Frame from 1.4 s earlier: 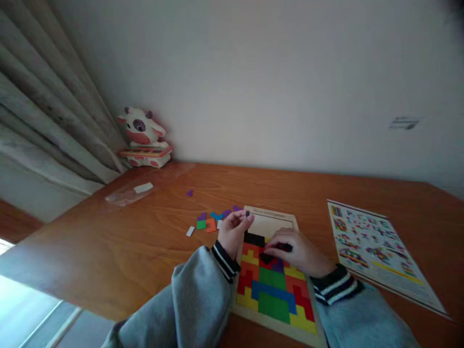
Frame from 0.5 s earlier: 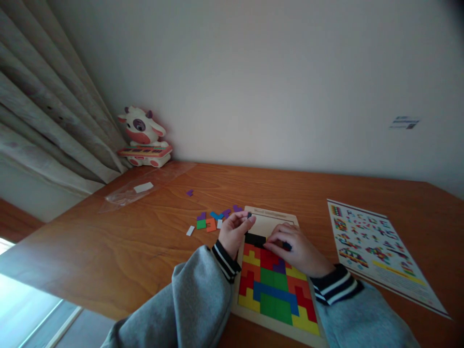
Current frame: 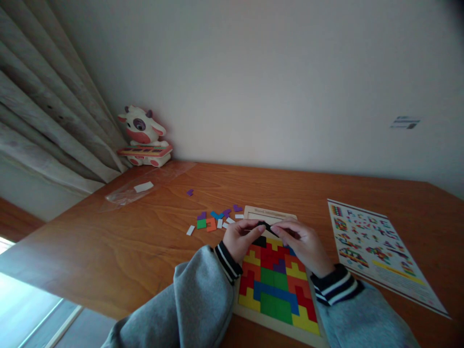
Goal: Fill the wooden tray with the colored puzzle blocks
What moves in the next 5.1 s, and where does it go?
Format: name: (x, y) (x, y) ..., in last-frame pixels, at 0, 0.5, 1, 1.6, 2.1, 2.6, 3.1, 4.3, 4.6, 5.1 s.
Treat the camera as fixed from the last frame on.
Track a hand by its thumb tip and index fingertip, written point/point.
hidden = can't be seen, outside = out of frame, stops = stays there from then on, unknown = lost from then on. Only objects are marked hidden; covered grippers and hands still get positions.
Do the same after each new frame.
black puzzle block: (270, 229) (265, 225) (256, 231) stops
black puzzle block: (260, 223) (258, 221) (248, 217) (253, 217) (260, 228) (258, 230) (260, 231) (256, 228) stops
left hand: (265, 228)/(264, 224) (262, 224)/(262, 221) (253, 220)/(255, 215) (252, 223)/(257, 216) (254, 227)/(262, 225) (252, 232)/(262, 228) (253, 236)/(261, 227) (235, 218)/(235, 214) (234, 217)/(237, 215) (239, 221)/(239, 215)
right hand: (274, 228)/(270, 230) (271, 232)/(268, 226) (268, 235)/(263, 231) (266, 237)/(260, 236) (266, 235)/(264, 225) (264, 239)/(260, 233) (265, 240)/(260, 230) (265, 238)/(261, 224) stops

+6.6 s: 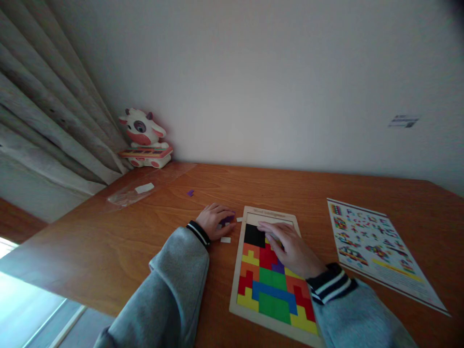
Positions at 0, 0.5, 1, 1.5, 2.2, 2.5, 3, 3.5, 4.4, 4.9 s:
purple puzzle block: (225, 221) (223, 226) (225, 221) (224, 224) hidden hidden hidden (223, 214) (220, 213) (222, 216)
white rectangular block: (225, 240) (226, 241) (227, 227) (233, 225) stops
white T-shaped block: (228, 230) (227, 228) (219, 228) (215, 225) (225, 226) stops
left hand: (234, 225)/(236, 215) (235, 237)/(237, 218) (229, 246)/(233, 218) (231, 230)/(232, 219) (228, 213)/(229, 205) (233, 215)/(235, 211) (233, 216)/(232, 213) (232, 216)/(232, 207) (231, 217)/(227, 207) (230, 216)/(231, 211)
right hand: (270, 237)/(258, 226) (265, 241)/(255, 228) (267, 239)/(258, 224) (266, 239)/(259, 224) (265, 239)/(258, 225) (266, 239)/(259, 225) (266, 239)/(259, 225) (266, 240)/(259, 225) (274, 228)/(269, 219) (273, 230)/(268, 220)

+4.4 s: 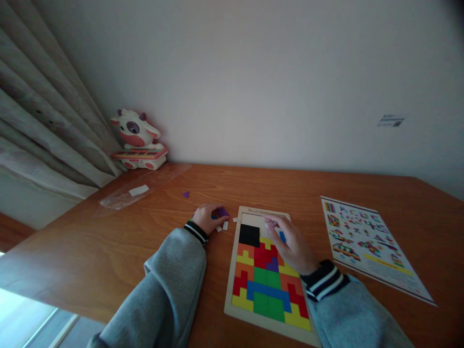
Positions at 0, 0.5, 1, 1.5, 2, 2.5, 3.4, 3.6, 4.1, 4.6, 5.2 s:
purple puzzle block: (223, 211) (223, 214) (223, 215) (242, 218) (268, 221) (280, 217) (272, 226) (278, 223) (283, 224) (276, 229) (271, 234)
purple puzzle block: (216, 214) (218, 217) (219, 218) (237, 219) (262, 221) (261, 219) (264, 225) (268, 225) (269, 228) (268, 231) (267, 233)
left hand: (227, 217)/(223, 207) (226, 216)/(227, 212) (226, 216)/(229, 214) (228, 216)/(232, 215) (263, 223)/(261, 220) (263, 224)/(260, 214) (264, 228)/(263, 218) (257, 227)/(262, 220) (256, 239)/(269, 232) (255, 243)/(271, 238) (255, 246)/(271, 241)
right hand: (270, 227)/(265, 218) (269, 229)/(263, 219) (283, 215)/(277, 212) (285, 214)/(280, 209) (264, 228)/(265, 231) (277, 220)/(281, 223) (272, 225)/(266, 223) (275, 224)/(271, 223) (276, 225)/(273, 222) (274, 230)/(272, 225) (273, 229)/(273, 228)

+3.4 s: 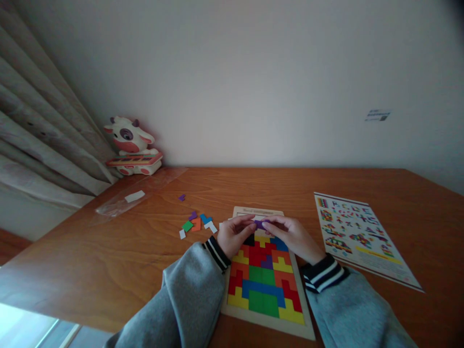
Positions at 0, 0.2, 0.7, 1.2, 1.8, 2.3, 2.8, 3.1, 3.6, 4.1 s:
purple puzzle block: (263, 224) (270, 222) (275, 222) (269, 227) (265, 232) stops
left hand: (256, 227)/(256, 217) (250, 226)/(255, 220) (250, 238)/(263, 231) (250, 243)/(265, 236) (250, 245)/(265, 239) (251, 246)/(266, 241) (252, 247)/(265, 242) (253, 245)/(265, 241) (255, 248)/(264, 245) (199, 222)/(209, 219)
right hand: (265, 224)/(259, 222) (268, 222)/(264, 222) (270, 224)/(267, 220) (269, 228)/(266, 224) (268, 228)/(267, 227) (272, 224)/(266, 223) stops

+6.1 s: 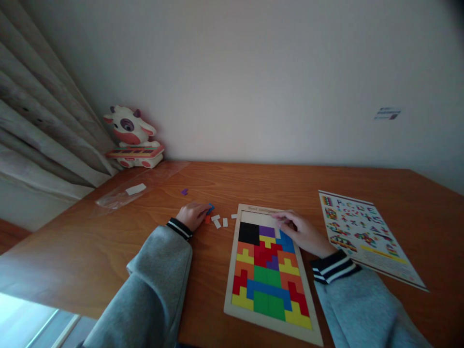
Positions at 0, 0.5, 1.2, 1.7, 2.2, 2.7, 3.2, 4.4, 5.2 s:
blue L-shaped block: (210, 208) (211, 208) (220, 208) (269, 222) (268, 233) (278, 220) (278, 229) stops
left hand: (208, 210)/(211, 208) (203, 211)/(211, 205) (222, 216)/(220, 203) (271, 238)/(272, 223) (269, 244)/(276, 221) (272, 249)/(277, 243) (271, 248)/(274, 246) (269, 245)/(273, 243) (216, 234)/(216, 215)
right hand: (278, 223)/(273, 218) (278, 218)/(272, 217) (281, 213)/(277, 212) (270, 222)/(268, 216) (270, 225)/(263, 219) (281, 218)/(277, 215) (278, 223)/(276, 223) (279, 218)/(276, 222) (280, 217)/(278, 225)

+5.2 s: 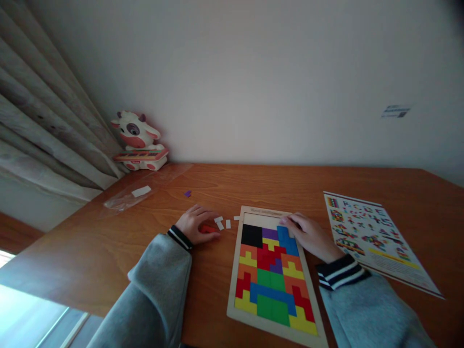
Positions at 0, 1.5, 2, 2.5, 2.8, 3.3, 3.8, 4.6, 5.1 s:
purple L-shaped block: (201, 212) (201, 212) (201, 212) (201, 212) (201, 212) (202, 213) (214, 213) (244, 211) (252, 214)
green square block: hidden (246, 218) (251, 220) (249, 221) (248, 221) (248, 221) (247, 220) (264, 221) (267, 221)
left hand: (219, 235)/(219, 216) (241, 220)/(247, 219) (247, 227)/(252, 226) (247, 226)/(249, 228) (226, 217)/(230, 214) (207, 214)/(207, 211) (220, 214)/(220, 208) (248, 214)/(247, 211) (252, 214)/(251, 211)
right hand: (284, 219)/(282, 227) (283, 219)/(280, 226) (283, 219)/(280, 226) (283, 219)/(281, 227) (283, 219)/(280, 227) (283, 220)/(280, 225) (259, 233)/(247, 218) (272, 225)/(264, 217) (288, 209)/(284, 207)

